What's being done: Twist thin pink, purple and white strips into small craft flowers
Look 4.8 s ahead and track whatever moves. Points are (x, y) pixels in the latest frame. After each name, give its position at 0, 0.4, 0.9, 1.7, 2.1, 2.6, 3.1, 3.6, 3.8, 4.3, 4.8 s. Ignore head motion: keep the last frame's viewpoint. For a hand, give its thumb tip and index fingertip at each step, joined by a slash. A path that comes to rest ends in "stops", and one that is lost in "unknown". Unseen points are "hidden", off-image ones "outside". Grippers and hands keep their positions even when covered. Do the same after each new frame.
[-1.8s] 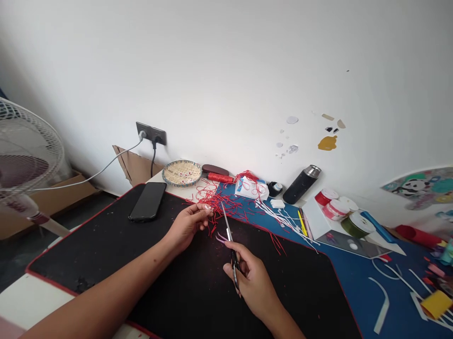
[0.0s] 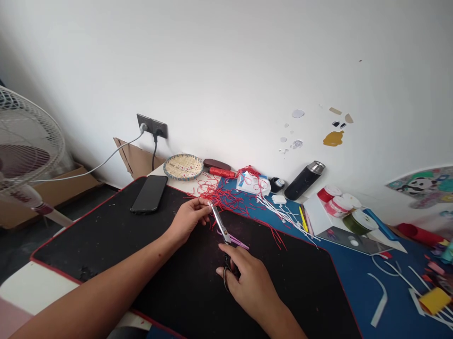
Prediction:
metal scissors with black handles: (226, 235) (226, 237) (226, 239) (226, 236) (238, 227) (253, 224) (252, 231) (249, 222) stops
small white craft flower: (210, 204) (210, 204) (211, 205) (213, 205) (214, 206) (218, 209) (223, 216) (226, 224) (227, 226) (230, 232) (231, 235)
left hand: (217, 208)/(211, 207) (217, 209)/(212, 208) (217, 209)/(212, 208) (220, 209)/(214, 208) (220, 209)/(214, 209) (222, 212)/(218, 211) (228, 218)/(225, 216) (229, 225)/(226, 222) (231, 229)/(228, 225) (234, 236)/(230, 229) (235, 238)/(227, 231)
right hand: (224, 270)/(218, 247) (224, 270)/(217, 248) (224, 270)/(217, 250) (223, 266)/(218, 247) (236, 240)/(233, 231) (249, 242)/(247, 229) (250, 250)/(243, 242) (226, 226)/(225, 230) (227, 229)/(226, 234) (232, 227)/(229, 233) (233, 228)/(230, 234)

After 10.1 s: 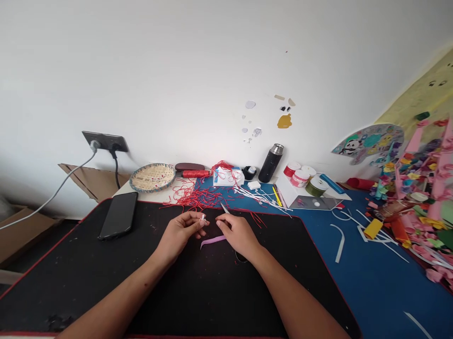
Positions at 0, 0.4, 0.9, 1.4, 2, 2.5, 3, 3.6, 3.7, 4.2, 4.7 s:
pink-purple curved tweezers: (215, 240) (214, 241) (217, 234) (217, 226) (214, 226) (214, 224) (215, 222) (215, 223) stops
small white craft flower: (204, 218) (201, 217) (202, 217) (202, 217) (202, 219) (203, 219) (203, 220) (204, 221) (204, 222) (205, 224) (204, 229)
right hand: (218, 222)/(214, 221) (212, 244)/(211, 241) (211, 229)/(215, 232) (213, 222)/(217, 227) (213, 221)/(210, 226) (215, 222)/(211, 224) (215, 222)/(211, 223) (216, 224)/(210, 224) (215, 225)/(209, 225) (215, 225)/(211, 225) (217, 227)/(213, 227)

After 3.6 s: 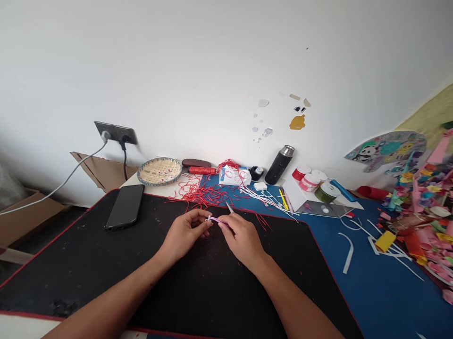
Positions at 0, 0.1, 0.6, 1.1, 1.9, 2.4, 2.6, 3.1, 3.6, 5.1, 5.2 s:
pink-purple curved tweezers: (221, 222) (220, 224) (219, 224) (219, 226) (217, 230) (219, 228) (220, 225) (222, 229) (218, 227) (229, 218) (230, 220)
small white craft flower: (210, 218) (209, 220) (210, 222) (209, 227) (208, 233) (209, 232) (209, 229) (212, 222) (211, 220) (212, 222) (213, 224)
left hand: (215, 222)/(212, 218) (214, 222)/(212, 219) (215, 224)/(214, 221) (215, 229)/(215, 226) (212, 236)/(214, 232) (215, 234)/(215, 230) (217, 231)/(215, 226) (217, 225)/(216, 218) (215, 222)/(213, 216) (215, 224)/(212, 217) (216, 226)/(213, 219)
right hand: (221, 223)/(215, 223) (221, 223)/(215, 224) (221, 224)/(216, 223) (222, 226)/(218, 226) (219, 230)/(220, 232) (221, 228)/(219, 229) (222, 226)/(219, 227) (220, 228)/(216, 229) (218, 227)/(216, 235) (223, 218)/(221, 216) (221, 221)/(220, 216)

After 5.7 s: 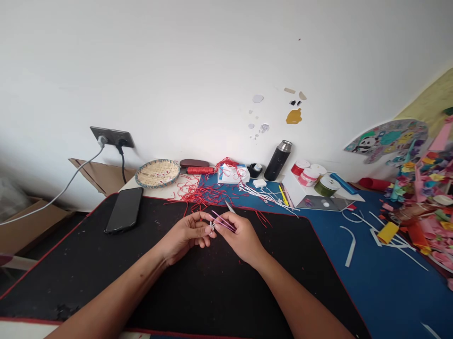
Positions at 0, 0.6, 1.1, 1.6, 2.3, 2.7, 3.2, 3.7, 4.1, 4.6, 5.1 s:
small white craft flower: (212, 225) (213, 226) (213, 225) (212, 226) (213, 228) (211, 229) (212, 223) (213, 224) (209, 218) (204, 216) (202, 214)
left hand: (215, 230)/(213, 221) (216, 229)/(213, 221) (216, 229)/(213, 221) (217, 229)/(213, 220) (213, 221)/(216, 224) (214, 229)/(218, 224) (214, 224)/(212, 217) (216, 225)/(216, 220) (212, 219)/(210, 218) (209, 216)/(208, 214) (208, 214)/(204, 215)
right hand: (216, 225)/(214, 225) (217, 225)/(216, 225) (217, 225)/(214, 223) (216, 224)/(214, 225) (217, 220)/(216, 224) (216, 222)/(213, 224) (220, 217)/(215, 219) (216, 221)/(217, 226) (219, 216)/(215, 215) (215, 220)/(210, 215) unknown

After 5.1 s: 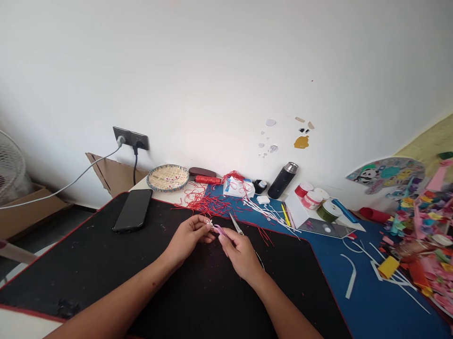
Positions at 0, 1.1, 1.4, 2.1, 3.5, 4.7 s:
small white craft flower: (210, 223) (212, 227) (214, 229) (213, 228) (214, 231) (216, 233)
left hand: (216, 224)/(210, 225) (218, 227)/(213, 228) (219, 229)/(215, 230) (218, 227)/(214, 230) (219, 233)/(219, 230) (220, 237)/(219, 232)

